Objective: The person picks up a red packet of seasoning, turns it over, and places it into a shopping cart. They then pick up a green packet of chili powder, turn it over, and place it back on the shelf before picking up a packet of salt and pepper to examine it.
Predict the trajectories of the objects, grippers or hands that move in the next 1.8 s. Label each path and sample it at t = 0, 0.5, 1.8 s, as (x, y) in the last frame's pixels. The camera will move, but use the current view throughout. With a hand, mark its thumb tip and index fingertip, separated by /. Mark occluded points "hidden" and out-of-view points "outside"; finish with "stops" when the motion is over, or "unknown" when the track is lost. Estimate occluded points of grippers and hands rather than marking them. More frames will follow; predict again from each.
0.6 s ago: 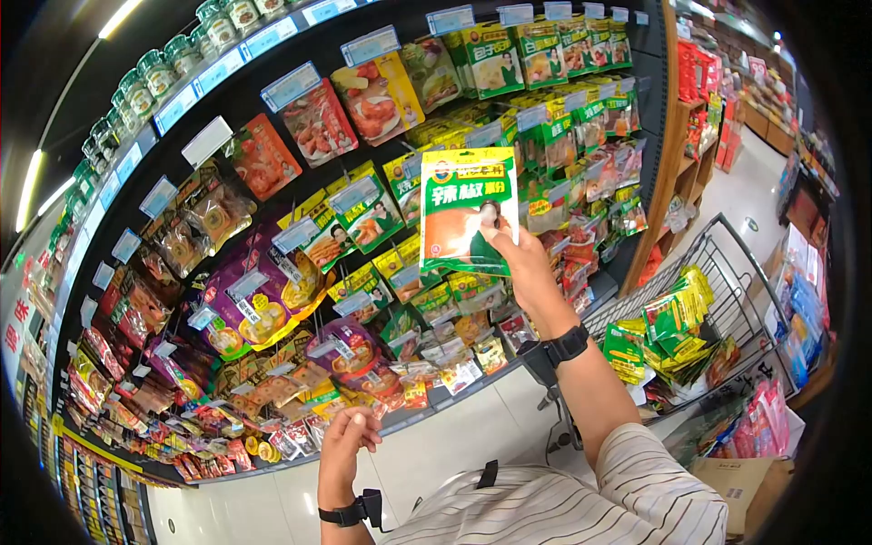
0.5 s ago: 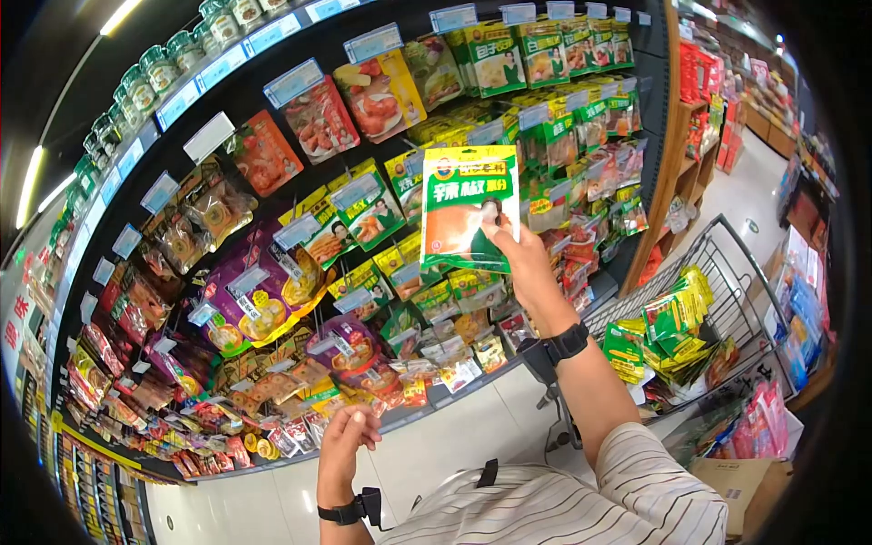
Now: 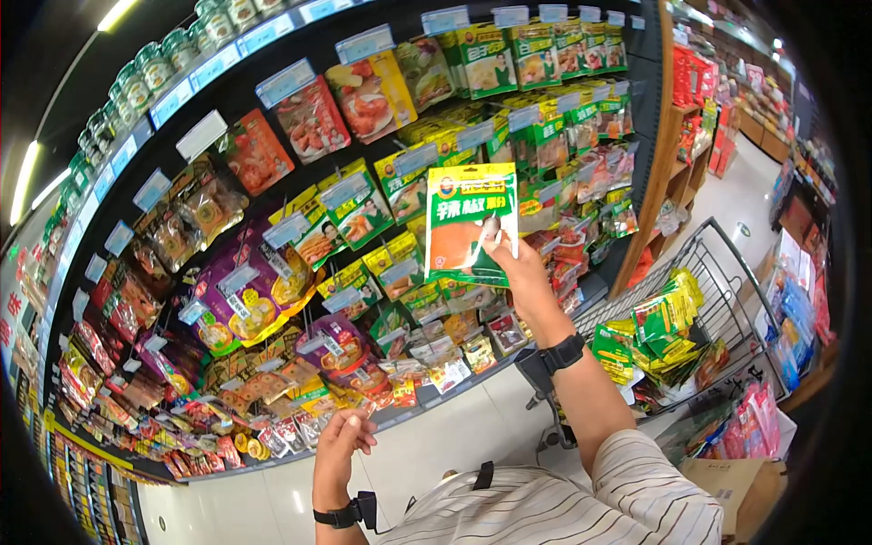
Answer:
green and yellow chili powder packet: (471, 223) (489, 197) (538, 192)
left hand: (354, 417)/(365, 416) (364, 418)/(375, 418) (390, 435)/(400, 433)
right hand: (491, 243)/(485, 233) (509, 232)/(515, 227) (556, 224)/(560, 222)

